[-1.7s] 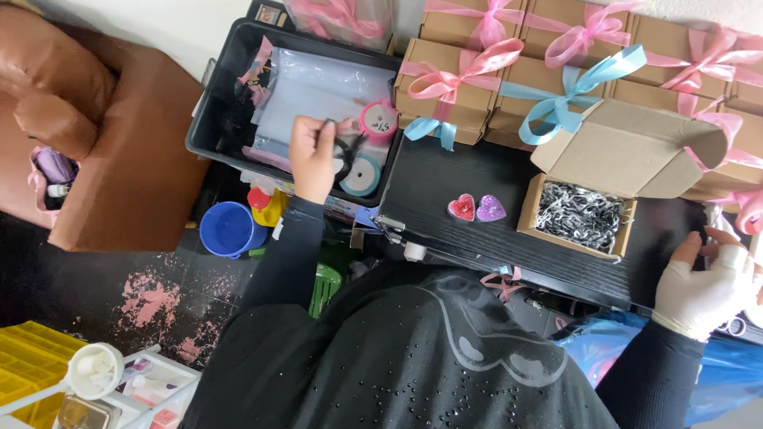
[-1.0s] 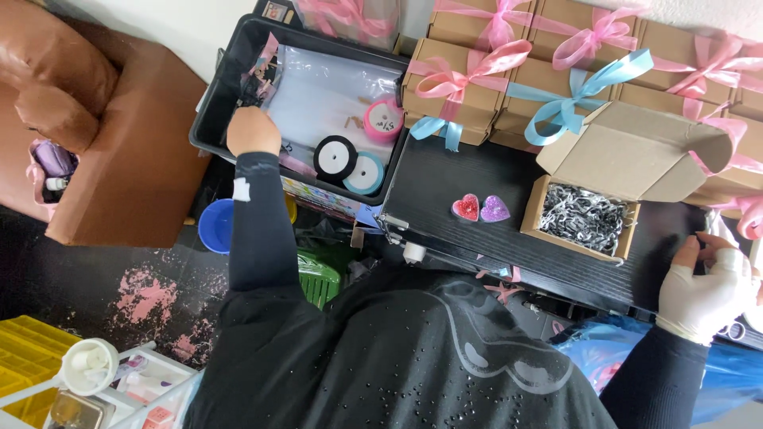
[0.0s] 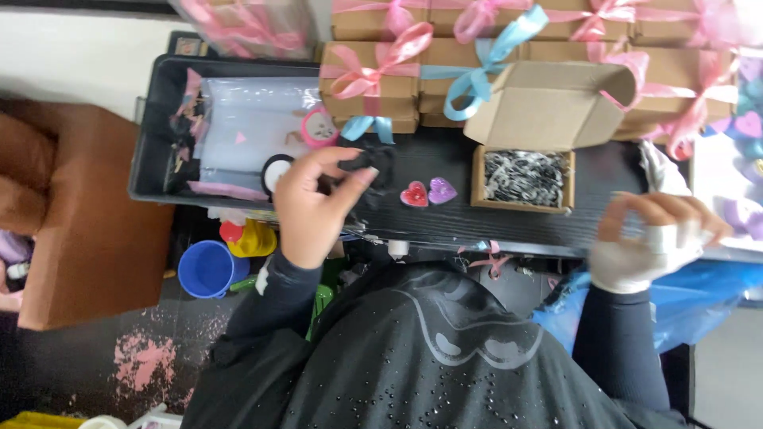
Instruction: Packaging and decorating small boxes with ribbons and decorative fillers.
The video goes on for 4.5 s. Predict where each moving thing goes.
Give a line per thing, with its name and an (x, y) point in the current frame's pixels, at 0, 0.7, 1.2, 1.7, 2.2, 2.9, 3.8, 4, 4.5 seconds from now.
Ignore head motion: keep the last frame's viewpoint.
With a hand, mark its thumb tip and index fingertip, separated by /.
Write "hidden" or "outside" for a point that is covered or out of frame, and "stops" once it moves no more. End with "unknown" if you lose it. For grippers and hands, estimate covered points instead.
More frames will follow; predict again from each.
purple glitter heart: (441, 191) (441, 191) (441, 191) (441, 191) (441, 191) (441, 191) (521, 221) (569, 236) (597, 246)
black organza pouch: (370, 169) (464, 227) (486, 234) (495, 219) (512, 240) (434, 221) (457, 244) (505, 248) (575, 246)
left hand: (365, 172)/(349, 155) (472, 242)/(467, 201) (479, 240)/(471, 208) (472, 223)/(463, 184) (527, 282)/(518, 197) (453, 242)/(441, 196) (453, 260)/(454, 225) (501, 268)/(515, 233) (577, 266)/(584, 233)
right hand: (620, 207)/(622, 209) (477, 249)/(489, 233) (511, 255)/(515, 217) (543, 249)/(567, 245) (525, 258)/(522, 244) (478, 207)/(479, 184) (505, 244)/(521, 202) (553, 253)/(565, 222) (570, 266)/(604, 233)

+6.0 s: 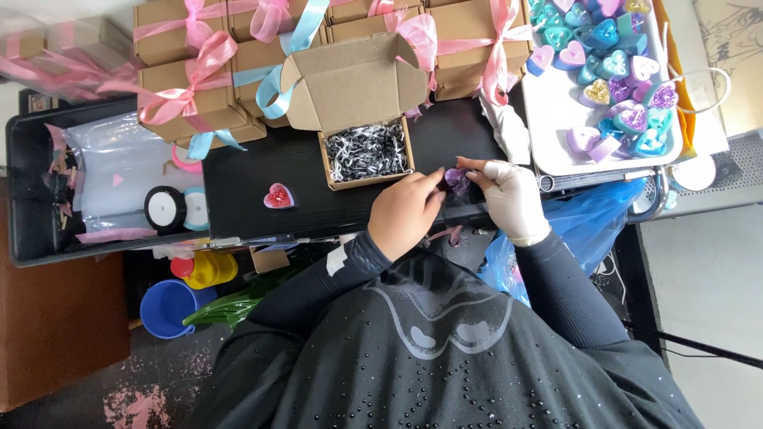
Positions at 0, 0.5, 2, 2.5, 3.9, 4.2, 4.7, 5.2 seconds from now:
black organza pouch: (457, 187) (458, 185) (459, 180) (464, 173) (458, 179) (461, 179) (464, 175) (458, 169)
left hand: (443, 193)/(442, 169) (441, 186)/(436, 183) (438, 179)/(431, 179) (469, 187)/(452, 155) (445, 175)/(438, 168) (440, 175)/(432, 174) (419, 187)/(411, 189) (415, 201)/(406, 194)
right hand: (471, 175)/(462, 161) (473, 171)/(462, 163) (478, 154)/(470, 150) (476, 150)/(475, 141) (467, 162)/(470, 153) (484, 158)/(481, 155) (521, 153)/(518, 143) (463, 160)/(475, 157)

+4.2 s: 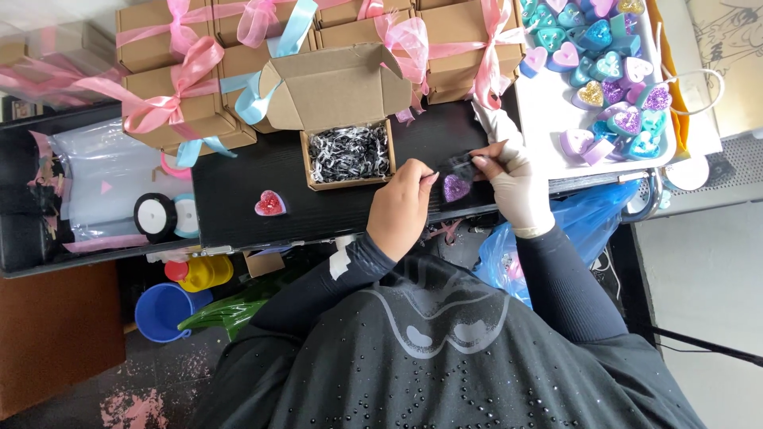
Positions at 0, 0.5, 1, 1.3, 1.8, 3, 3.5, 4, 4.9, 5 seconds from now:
purple glitter heart: (455, 187) (459, 182) (456, 177) (448, 169) (373, 151) stops
black organza pouch: (455, 180) (459, 176) (454, 170) (445, 160) (370, 144) (368, 149) stops
left hand: (433, 177)/(425, 176) (413, 189)/(405, 192) (410, 204)/(400, 197) (385, 211)/(374, 198) (353, 214)/(345, 204) (351, 197)/(347, 182) (388, 182)/(346, 145) (389, 191)/(347, 138) (349, 235)/(338, 214) (335, 239)/(324, 218)
right hand: (479, 158)/(475, 155) (515, 153)/(512, 143) (457, 160)/(469, 157) (445, 146)/(455, 138) (359, 140)/(360, 124) (372, 178)/(364, 149) (392, 195)/(393, 161) (385, 199)/(393, 167) (395, 198)/(398, 158) (394, 201)/(400, 153)

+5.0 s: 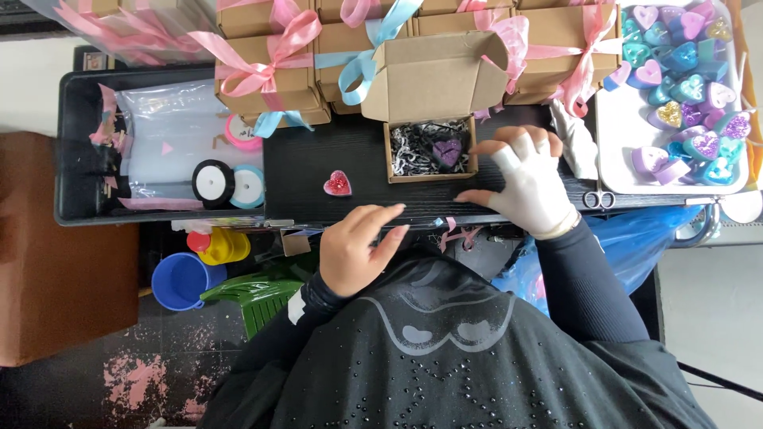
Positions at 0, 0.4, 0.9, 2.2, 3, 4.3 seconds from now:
black organza pouch: hidden (342, 242) (299, 236) (319, 232) (352, 236) (275, 213)
left hand: (403, 227)/(397, 205) (297, 217)/(303, 175) (274, 216)/(264, 187) (335, 224)/(296, 182) (373, 264)/(360, 171) (288, 228)/(271, 156)
right hand: (460, 198)/(477, 152) (371, 269)/(375, 230) (324, 242)/(335, 236) (415, 191)/(421, 175) (376, 252)/(368, 240) (338, 204)/(298, 178)

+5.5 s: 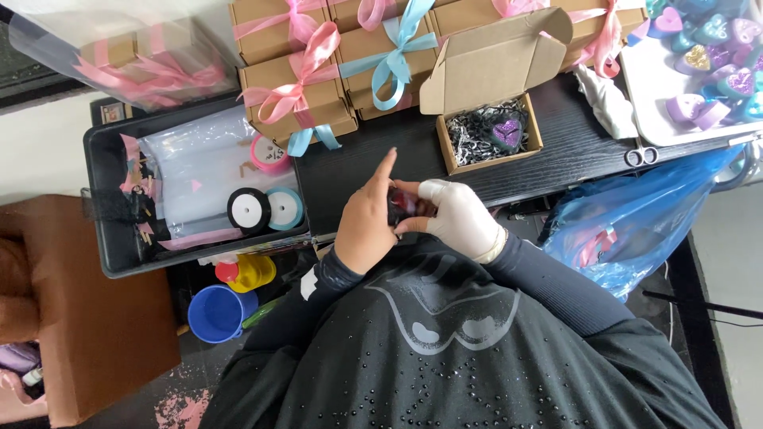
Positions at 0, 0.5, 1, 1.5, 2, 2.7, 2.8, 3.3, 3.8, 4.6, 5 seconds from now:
red glitter heart: (403, 200) (404, 195) (400, 189) (404, 199) (408, 208) (412, 199) (410, 200) (423, 196) (503, 132) (488, 134) (489, 131)
black organza pouch: (397, 207) (405, 200) (405, 197) (404, 198) (407, 201) (414, 192) (410, 194) (425, 185) (500, 124) stops
left hand: (407, 225)/(391, 151) (404, 204)/(381, 146) (409, 207)/(382, 144) (406, 201)/(386, 144) (389, 177)/(394, 160) (379, 185)/(379, 173) (387, 192)/(389, 181) (407, 187)/(411, 163) (476, 138)/(476, 110) (475, 131)/(473, 112) (496, 141)/(481, 116)
right hand: (400, 234)/(397, 186) (399, 216)/(411, 195) (404, 208)/(416, 187) (418, 191)/(427, 191) (430, 192)/(435, 187) (422, 197)/(435, 162) (413, 193)/(427, 166) (431, 183)/(436, 178) (512, 112)/(521, 100) (508, 110)/(495, 96) (520, 133)/(515, 107)

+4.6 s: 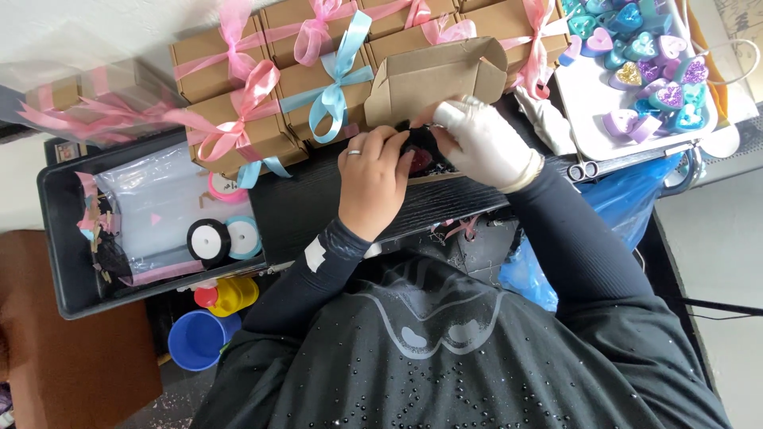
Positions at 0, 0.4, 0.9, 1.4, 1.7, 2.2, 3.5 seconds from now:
cardboard box with shredded filler: (433, 126) (433, 126) (433, 126) (444, 151) (444, 156) (468, 176) (461, 214)
purple glitter heart: hidden hidden (462, 166) (472, 168) (473, 170) (499, 178) hidden
red glitter heart: (418, 158) (422, 155) (431, 163) (428, 169) (430, 174) (449, 183) hidden
black organza pouch: (454, 147) (454, 147) (457, 163) (462, 163) (462, 165) (485, 176) hidden
black organza pouch: (420, 150) (427, 148) (432, 158) (430, 162) (431, 167) (449, 180) hidden
left hand: (409, 155)/(404, 137) (432, 163)/(415, 139) (441, 172)/(418, 160) (446, 192)/(400, 146) (451, 201)/(375, 132) (468, 213)/(426, 147) (459, 247)/(433, 199)
right hand: (436, 135)/(421, 122) (452, 155)/(443, 131) (457, 187)/(454, 148) (474, 188)/(520, 129) (477, 200)/(548, 99) (486, 212)/(517, 145) (496, 243)/(503, 189)

